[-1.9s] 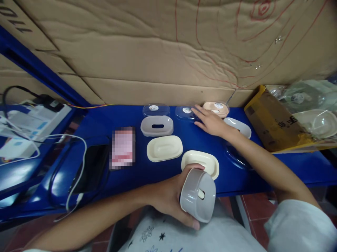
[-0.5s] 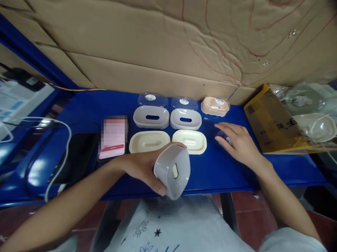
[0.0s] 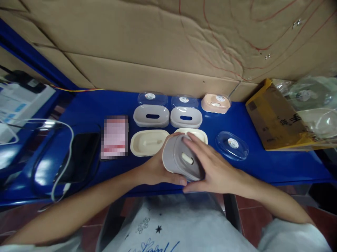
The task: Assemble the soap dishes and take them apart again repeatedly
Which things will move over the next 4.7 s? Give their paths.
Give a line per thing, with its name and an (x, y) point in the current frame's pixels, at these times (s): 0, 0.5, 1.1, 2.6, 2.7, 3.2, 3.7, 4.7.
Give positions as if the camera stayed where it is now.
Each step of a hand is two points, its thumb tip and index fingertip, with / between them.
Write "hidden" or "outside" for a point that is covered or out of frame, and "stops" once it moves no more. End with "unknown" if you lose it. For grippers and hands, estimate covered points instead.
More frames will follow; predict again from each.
grey slotted soap dish insert: (184, 158) (192, 149) (231, 121) (214, 120) stops
peach slotted soap dish insert: (216, 104) (216, 104) (216, 104) (216, 104) (216, 104) (216, 104) (224, 105) (196, 152)
cream soap dish base: hidden (181, 159) (187, 173) (220, 141) (224, 142) stops
clear lid with sticker: (219, 99) (219, 99) (219, 99) (219, 99) (219, 99) (219, 99) (229, 101) (232, 100)
clear lid with sticker: (232, 146) (232, 146) (232, 146) (237, 152) (247, 152) (255, 147) stops
left hand: (185, 182)/(184, 133) (185, 172)/(186, 136) (184, 196)/(192, 149) (219, 158)/(218, 124) (220, 156)/(221, 126) (217, 157)/(216, 123) (203, 162)/(212, 145) (204, 174)/(204, 144)
right hand: (188, 186)/(191, 135) (191, 169)/(185, 140) (230, 134)/(230, 114) (235, 148)/(230, 133) (247, 152)/(239, 140) (225, 110)/(222, 95) (223, 113)/(223, 96) (225, 110)/(229, 93)

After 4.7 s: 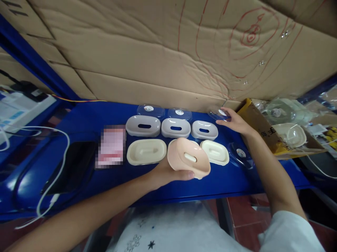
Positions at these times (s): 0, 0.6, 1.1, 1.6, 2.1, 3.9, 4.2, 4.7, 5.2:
peach slotted soap dish insert: (190, 157) (195, 173) (197, 176) (193, 158) (198, 162) hidden (232, 140) (233, 137) (233, 137)
cream soap dish base: hidden hidden hidden hidden hidden (199, 165) (200, 172) (205, 167) (245, 168)
clear lid with sticker: (220, 114) (205, 118) stops
clear lid with sticker: (241, 155) (241, 155) (233, 143) (224, 122) stops
left hand: (196, 178)/(197, 152) (196, 204)/(197, 153) (200, 206)/(204, 160) (198, 184)/(200, 151) (198, 179)/(196, 147) (192, 168)/(187, 166) (193, 169)/(190, 168) (202, 178)/(204, 172) (190, 175)/(198, 169)
right hand: (215, 122)/(218, 108) (212, 117)/(210, 113) (235, 151)/(231, 141) (212, 168)/(211, 132) (202, 187)/(198, 156) unknown

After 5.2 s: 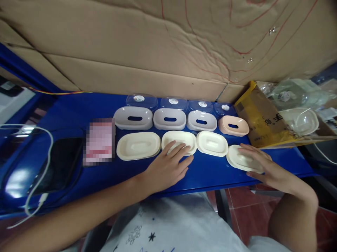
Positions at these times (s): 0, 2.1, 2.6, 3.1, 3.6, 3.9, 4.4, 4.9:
grey slotted soap dish insert: (134, 118) (134, 118) (134, 118) (137, 118) (141, 145) (141, 144) (146, 145) (144, 147)
cream soap dish base: (245, 158) (238, 154) (244, 157) stops
left hand: (186, 168)/(194, 162) (103, 144)/(102, 125) (132, 134)/(137, 118) (135, 128)/(144, 108) (137, 157)/(146, 132) (137, 157)/(144, 135) (149, 162)/(150, 137) (139, 167)/(151, 141)
right hand: (247, 171)/(240, 150) (238, 156)/(234, 147) (187, 154)/(176, 149) (170, 173)/(161, 167) (170, 175)/(162, 168) (171, 169)/(164, 162) (173, 166)/(167, 159) (172, 165)/(162, 155)

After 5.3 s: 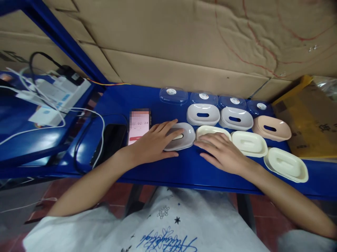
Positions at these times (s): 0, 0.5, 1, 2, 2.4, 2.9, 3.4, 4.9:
grey slotted soap dish insert: (179, 137) (174, 129) (170, 130) (171, 134) (173, 133) (173, 125) (171, 121) (175, 120)
grey slotted soap dish insert: (203, 115) (203, 115) (203, 115) (203, 115) (203, 115) (203, 114) (203, 114) (208, 142)
clear lid with sticker: (174, 95) (173, 94) (171, 96) (171, 130) (172, 130) (173, 122) (171, 117) (174, 116)
left hand: (177, 154)/(183, 132) (170, 141)/(177, 128) (165, 135)/(165, 114) (168, 146)/(173, 115) (167, 146)/(174, 118) (166, 136)/(169, 111) (167, 133)/(173, 113) (168, 132)/(188, 121)
right hand: (203, 153)/(194, 144) (174, 102)/(170, 87) (174, 111)/(170, 91) (177, 143)/(165, 126) (187, 133)/(177, 110) (203, 122)/(199, 108) (208, 125)/(203, 109) (214, 158)/(209, 134)

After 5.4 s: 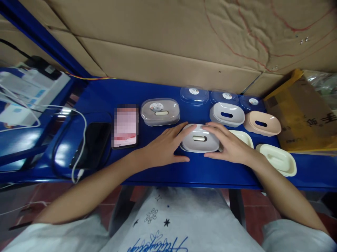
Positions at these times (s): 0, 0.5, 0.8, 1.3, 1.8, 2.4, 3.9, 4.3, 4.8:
grey slotted soap dish insert: (161, 113) (161, 113) (161, 113) (161, 113) (161, 113) (161, 113) (161, 113) (161, 112) (161, 97)
grey slotted soap dish insert: (200, 139) (199, 141) (197, 144) (197, 151) (196, 150) (197, 150) (195, 147) (196, 134) (191, 105)
clear lid with sticker: (160, 109) (160, 109) (160, 109) (160, 109) (160, 109) (160, 109) (160, 109) (160, 108) (160, 92)
clear lid with sticker: (194, 94) (194, 94) (194, 94) (194, 94) (194, 94) (192, 93) (195, 143) (197, 130) (191, 101)
left hand: (189, 160)/(198, 126) (189, 157)/(195, 127) (187, 160)/(194, 130) (186, 172)/(195, 135) (186, 168)/(195, 136) (186, 168)/(197, 135) (188, 161)/(192, 121) (173, 141)/(181, 118) (152, 101)/(160, 94)
right hand: (205, 155)/(201, 127) (204, 157)/(200, 128) (203, 161)/(199, 131) (204, 169)/(199, 141) (203, 170)/(195, 138) (194, 106)/(191, 89) (198, 159)/(190, 138) (199, 146)/(193, 126) (191, 113)/(187, 97)

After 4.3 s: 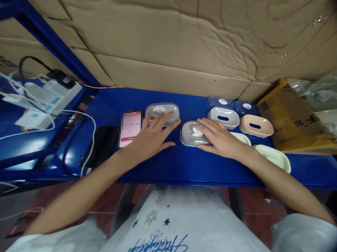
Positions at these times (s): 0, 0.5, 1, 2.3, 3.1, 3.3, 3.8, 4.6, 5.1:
grey slotted soap dish insert: (163, 115) (163, 102) (159, 95) (150, 94) stops
grey slotted soap dish insert: (195, 135) (190, 109) (184, 98) (179, 97) stops
grey slotted soap dish insert: (224, 118) (224, 118) (224, 118) (228, 116) (218, 120) (207, 136) (205, 141) (206, 143) (205, 145)
cream soap dish base: (242, 139) (242, 139) (242, 139) (224, 140) (202, 142) (200, 148) hidden hidden hidden
clear lid with sticker: (162, 112) (163, 98) (158, 92) (148, 90) stops
clear lid with sticker: (196, 132) (190, 106) (184, 94) (179, 93) stops
left hand: (174, 141)/(182, 120) (156, 106)/(163, 100) (153, 100)/(158, 91) (202, 157)/(205, 148) (186, 155)/(193, 121) (188, 159)/(192, 119) (190, 157)/(197, 132) stops
right hand: (198, 145)/(192, 128) (191, 116)/(187, 102) (184, 105)/(181, 89) (225, 127)/(221, 116) (218, 138)/(218, 115) (213, 154)/(207, 132) (209, 159)/(199, 133) (209, 161)/(198, 135) (209, 162)/(198, 137)

